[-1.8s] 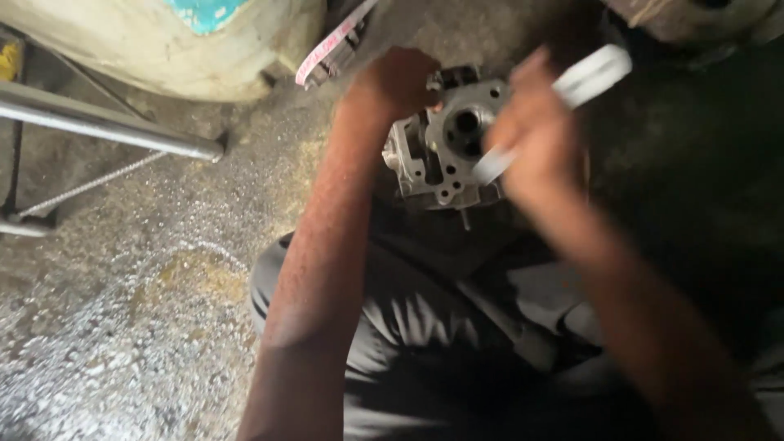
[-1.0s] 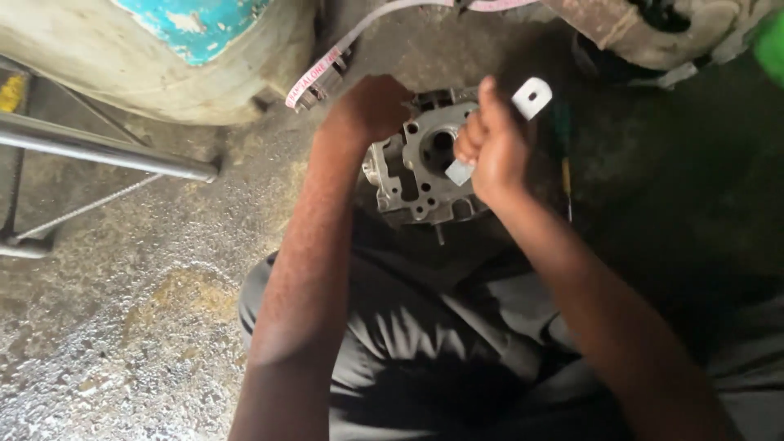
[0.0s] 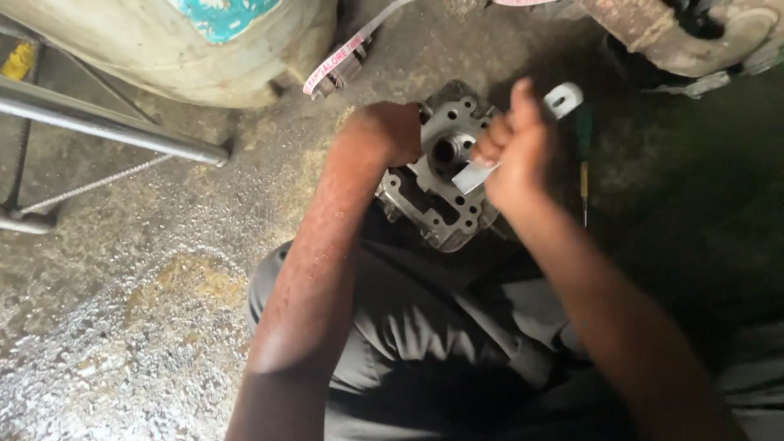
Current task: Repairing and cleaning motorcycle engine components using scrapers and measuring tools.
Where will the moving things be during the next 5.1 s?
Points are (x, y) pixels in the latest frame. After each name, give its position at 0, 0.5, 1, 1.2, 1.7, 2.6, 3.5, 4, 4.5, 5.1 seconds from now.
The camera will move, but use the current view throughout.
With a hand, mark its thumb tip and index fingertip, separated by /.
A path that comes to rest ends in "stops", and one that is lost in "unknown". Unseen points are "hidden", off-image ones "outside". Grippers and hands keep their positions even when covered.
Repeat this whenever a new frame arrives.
flat metal scraper blade: (518, 138) (528, 130) (595, 97) (502, 138) (512, 107) (516, 106) (518, 108) (516, 112) (522, 103) (495, 121)
left hand: (408, 146)/(408, 127) (409, 158)/(413, 126) (412, 162)/(416, 113) (408, 164)/(411, 115) (412, 162)/(412, 116) (411, 163)/(410, 121) (417, 169)/(413, 124) (416, 170)/(409, 124) (415, 166)/(408, 125) (413, 167)/(385, 97)
right hand: (548, 73)/(532, 123) (529, 71)/(523, 129) (624, 38)/(587, 94) (532, 78)/(511, 125) (493, 80)/(490, 82) (492, 102)/(496, 100) (499, 94)/(504, 99) (502, 91)/(510, 99) (503, 92)/(508, 97) (478, 112)/(484, 112)

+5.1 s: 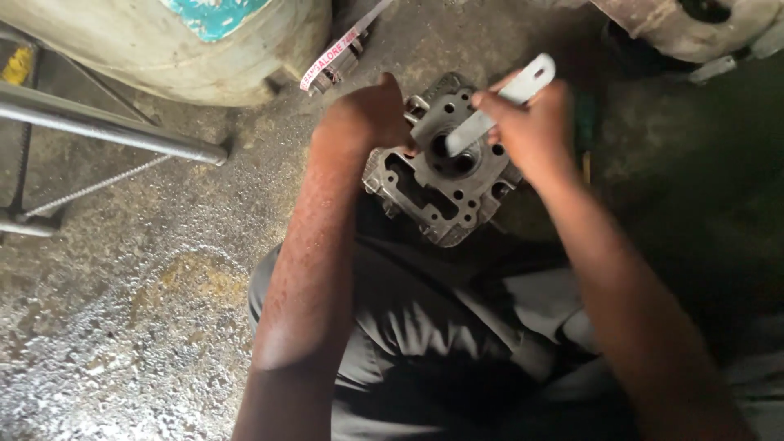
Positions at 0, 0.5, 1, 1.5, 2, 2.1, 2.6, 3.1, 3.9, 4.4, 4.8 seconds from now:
flat metal scraper blade: (500, 105) (558, 75) (548, 79) (578, 54) (510, 87) (559, 57) (479, 99) (517, 80) (449, 130) (483, 113) (432, 152)
left hand: (416, 156)/(386, 85) (412, 128)/(364, 105) (423, 134)/(403, 107) (422, 145)/(400, 114) (418, 148)/(400, 103) (417, 153)/(399, 111) (384, 145)/(382, 130) (382, 143)/(377, 143) (379, 134)/(375, 137) (387, 120)/(386, 127) (386, 119)/(382, 131)
right hand: (482, 97)/(489, 97) (529, 71)/(535, 72) (539, 57)/(552, 58) (560, 34)/(569, 39) (516, 61)/(530, 60) (541, 44)/(548, 44) (474, 80)/(480, 79) (489, 76)/(494, 77) (437, 118)/(441, 117) (467, 101)/(480, 92) (423, 136)/(428, 132)

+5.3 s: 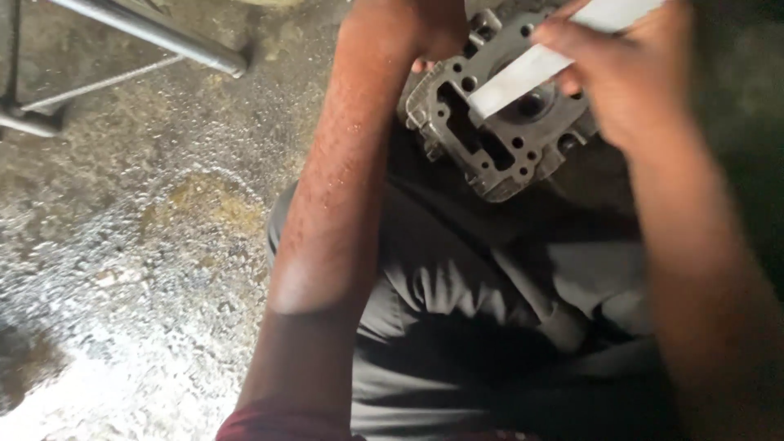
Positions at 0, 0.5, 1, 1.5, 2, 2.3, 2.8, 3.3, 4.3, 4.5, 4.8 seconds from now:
flat metal scraper blade: (566, 44) (494, 113) (559, 71) (500, 124) (562, 92) (568, 83) (510, 124) (524, 111) (592, 67) (584, 83) (568, 97)
left hand: (446, 59)/(435, 68) (436, 52)/(424, 59) (454, 69)/(428, 62) (458, 73)/(434, 56) (461, 70)/(432, 66) (463, 69)/(435, 58) (465, 62)/(435, 49) (468, 65)/(418, 67) (454, 66)/(443, 50) (451, 69)/(442, 53) (450, 72)/(450, 52)
right hand: (538, 47)/(542, 41) (464, 125)/(471, 121) (525, 78)/(527, 75) (474, 138)/(479, 128) (520, 118)/(522, 109) (528, 105)/(526, 97) (482, 139)/(492, 131) (489, 132)/(509, 127) (552, 79)/(539, 74) (552, 92)/(532, 91) (541, 97)/(531, 106)

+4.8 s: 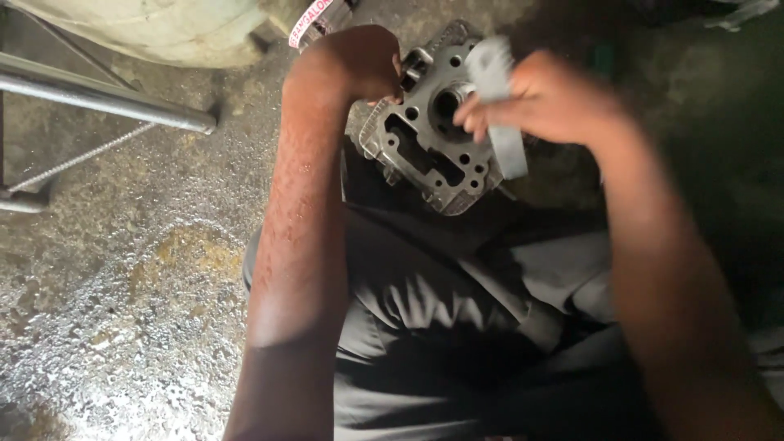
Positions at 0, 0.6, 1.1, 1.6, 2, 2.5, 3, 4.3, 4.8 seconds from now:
flat metal scraper blade: (500, 108) (492, 93) (546, 64) (492, 105) (527, 58) (495, 102) (532, 61) hidden (544, 66)
left hand: (395, 98)/(392, 80) (402, 97)/(390, 86) (407, 96)/(383, 91) (406, 101)/(384, 89) (414, 103)/(392, 94) (408, 102)/(391, 84) (404, 96)/(393, 73) (405, 101)/(403, 80) (409, 103)/(406, 81)
right hand: (475, 111)/(469, 120) (461, 80)/(464, 86) (518, 41)/(508, 58) (458, 94)/(473, 100) (486, 51)/(494, 70) (465, 83)/(473, 93) (482, 63)/(495, 92) (475, 96)/(497, 122) (507, 49)/(502, 64)

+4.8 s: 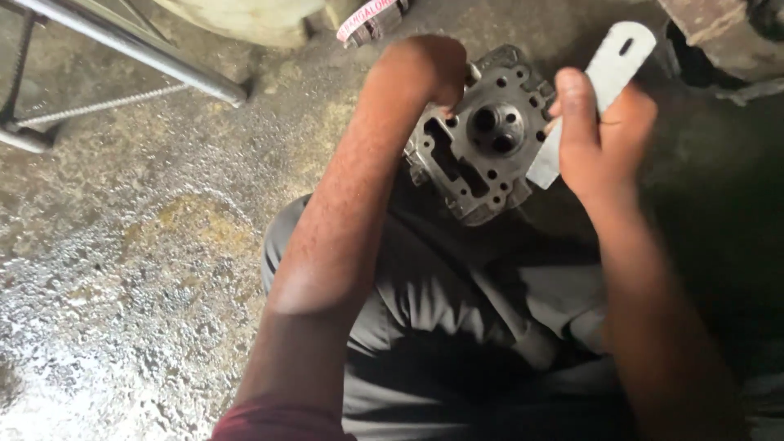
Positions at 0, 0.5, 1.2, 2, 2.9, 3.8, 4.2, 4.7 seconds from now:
flat metal scraper blade: (589, 105) (558, 121) (575, 102) (552, 127) (557, 119) (530, 113) (551, 104) (614, 87)
right hand: (559, 83)/(549, 95) (542, 95)/(539, 104) (542, 90)/(541, 113) (545, 98)/(537, 106) (525, 94)/(538, 128) (517, 90)/(510, 105) (547, 78)/(587, 52) (594, 66)/(632, 47)

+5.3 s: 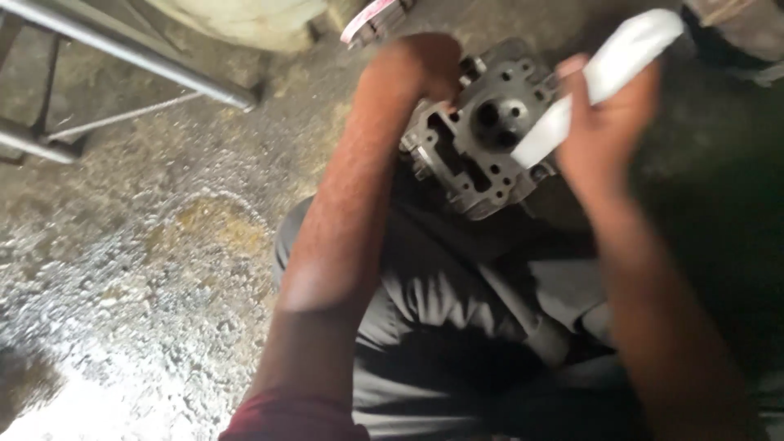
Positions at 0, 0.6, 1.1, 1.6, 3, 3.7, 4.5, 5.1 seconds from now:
flat metal scraper blade: (594, 88) (571, 103) (655, 64) (621, 72) (579, 62) (561, 74) (580, 59) (585, 60)
right hand: (570, 74)/(602, 52) (582, 74)/(588, 69) (666, 22)/(645, 49) (618, 50)/(613, 51) (552, 56)/(552, 67) (540, 64)/(544, 90) (557, 51)/(550, 57) (565, 52)/(554, 51)

